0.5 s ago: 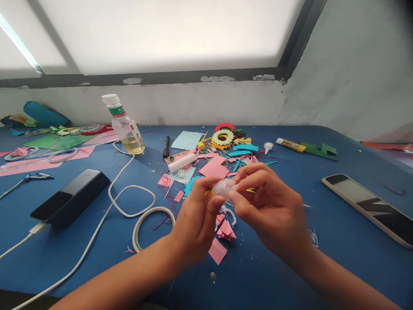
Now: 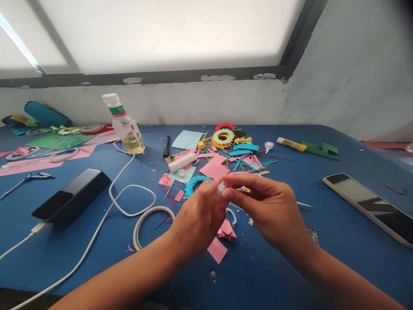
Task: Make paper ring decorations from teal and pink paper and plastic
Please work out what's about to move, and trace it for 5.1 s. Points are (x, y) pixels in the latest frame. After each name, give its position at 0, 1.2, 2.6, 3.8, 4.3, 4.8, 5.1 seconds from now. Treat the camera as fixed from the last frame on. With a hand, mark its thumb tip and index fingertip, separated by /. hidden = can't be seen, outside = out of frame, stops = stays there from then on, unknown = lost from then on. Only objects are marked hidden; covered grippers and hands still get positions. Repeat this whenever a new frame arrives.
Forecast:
left hand: (224, 201)/(224, 187) (213, 182)/(226, 187) (218, 177)/(227, 182) (208, 190)/(214, 172) (211, 196)/(221, 177) (217, 183)/(222, 169) (215, 178)/(226, 172)
right hand: (223, 193)/(223, 181) (217, 195)/(216, 176) (222, 188)/(218, 174) (218, 197)/(215, 183) (217, 201)/(210, 182) (215, 202)/(213, 174) (220, 193)/(215, 176)

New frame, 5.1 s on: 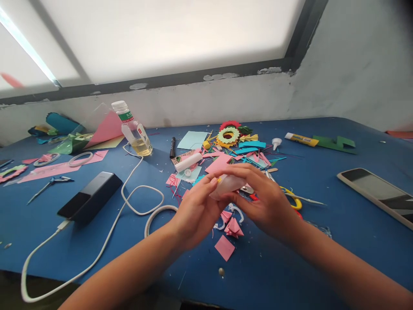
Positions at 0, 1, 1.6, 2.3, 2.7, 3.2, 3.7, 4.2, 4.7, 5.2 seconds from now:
small translucent glue bottle with yellow label: (228, 184) (233, 187) (226, 180) (232, 176) (224, 182) (229, 186) (225, 177) (227, 182) (296, 158) hidden
left hand: (219, 177)/(230, 170) (223, 175)/(234, 197) (229, 181)/(238, 182) (224, 173)/(229, 182) (225, 172)/(230, 186) (225, 176)/(232, 194) (228, 179)/(221, 172) (222, 182)/(226, 186) (179, 158)/(181, 162) (190, 163)/(183, 180)
right hand: (225, 191)/(219, 175) (240, 189)/(227, 188) (244, 186)/(231, 191) (245, 182)/(237, 174) (242, 182)/(230, 181) (238, 187)/(229, 176) (224, 183)/(219, 169) (220, 186)/(216, 187) (286, 152)/(291, 151) unknown

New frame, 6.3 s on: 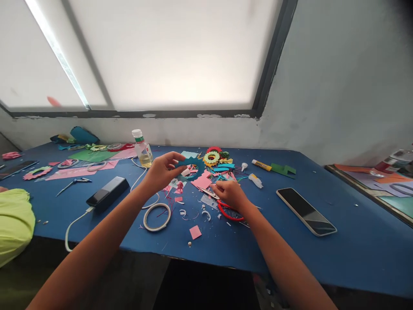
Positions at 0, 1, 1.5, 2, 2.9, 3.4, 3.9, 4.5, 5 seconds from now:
teal paper ring: (190, 162) (196, 197) stops
left hand: (187, 167)/(185, 162) (194, 182)/(195, 181) unknown
right hand: (211, 189)/(211, 183) (227, 182)/(227, 178) (240, 179)/(242, 176) unknown

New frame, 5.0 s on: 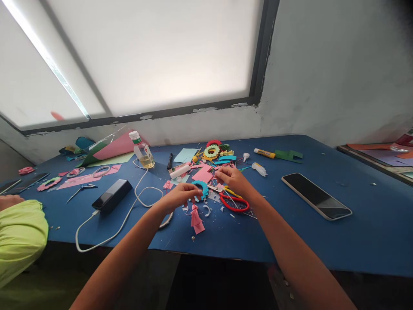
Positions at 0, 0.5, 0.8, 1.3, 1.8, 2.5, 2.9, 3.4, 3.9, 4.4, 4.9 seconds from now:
left hand: (203, 192)/(202, 199) (212, 189)/(211, 192) (215, 186)/(215, 188) (212, 181)/(209, 184) (210, 178)/(207, 182) (208, 173)/(206, 179) (208, 175)/(205, 180) (209, 177)/(206, 183) (201, 175)/(198, 179) (182, 173)/(181, 174) (168, 187)/(168, 183)
right hand: (213, 172)/(212, 173) (210, 181)/(213, 189) (212, 180)/(215, 187) (214, 175)/(216, 187) (210, 180)/(213, 190) (207, 182)/(201, 184) (210, 182)/(204, 180) (204, 184)/(201, 188) (201, 183)/(201, 191) (198, 189)/(199, 190) (177, 175)/(178, 171)

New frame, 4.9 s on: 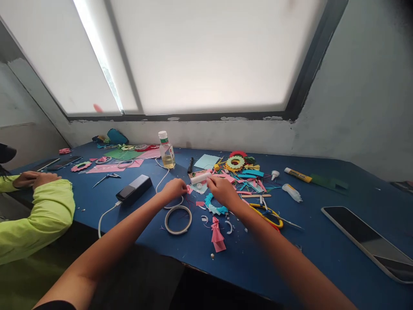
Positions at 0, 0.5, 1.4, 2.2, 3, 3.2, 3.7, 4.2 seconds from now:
small pink paper strip: hidden hidden hidden (248, 208) (258, 203) (273, 209) (270, 212) (255, 211)
left hand: (188, 190)/(188, 186) (190, 182)/(188, 184) (221, 190)/(218, 191) (249, 216)/(248, 216) (262, 205)/(263, 208) (276, 209)/(276, 214) (279, 210)/(274, 225) (261, 208)/(254, 216)
right hand: (202, 181)/(203, 176) (184, 170)/(184, 165) (242, 180)/(238, 185) (253, 203)/(250, 209) (269, 213)/(253, 204) (275, 210)/(248, 203) (267, 216)/(251, 227) (251, 217)/(245, 227)

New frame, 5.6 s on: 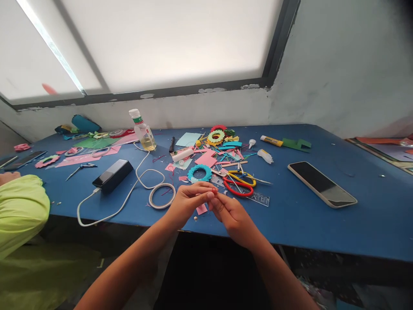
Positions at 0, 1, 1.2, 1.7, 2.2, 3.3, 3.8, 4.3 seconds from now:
small pink paper strip: (215, 193) (213, 196) (212, 195) (215, 207) (212, 212) (200, 152) (199, 154) (193, 148)
left hand: (215, 194)/(217, 193) (214, 199)/(217, 202) (214, 196)/(216, 203) (215, 212)/(219, 215) (217, 217)/(222, 219) (200, 151)/(204, 156) (200, 153)/(203, 158) (194, 148)/(197, 154)
right hand: (211, 197)/(211, 212) (212, 202)/(208, 215) (211, 205)/(207, 218) (213, 213)/(208, 205) (213, 211)/(212, 216) (237, 182)/(238, 174) (233, 179)/(236, 179) unknown

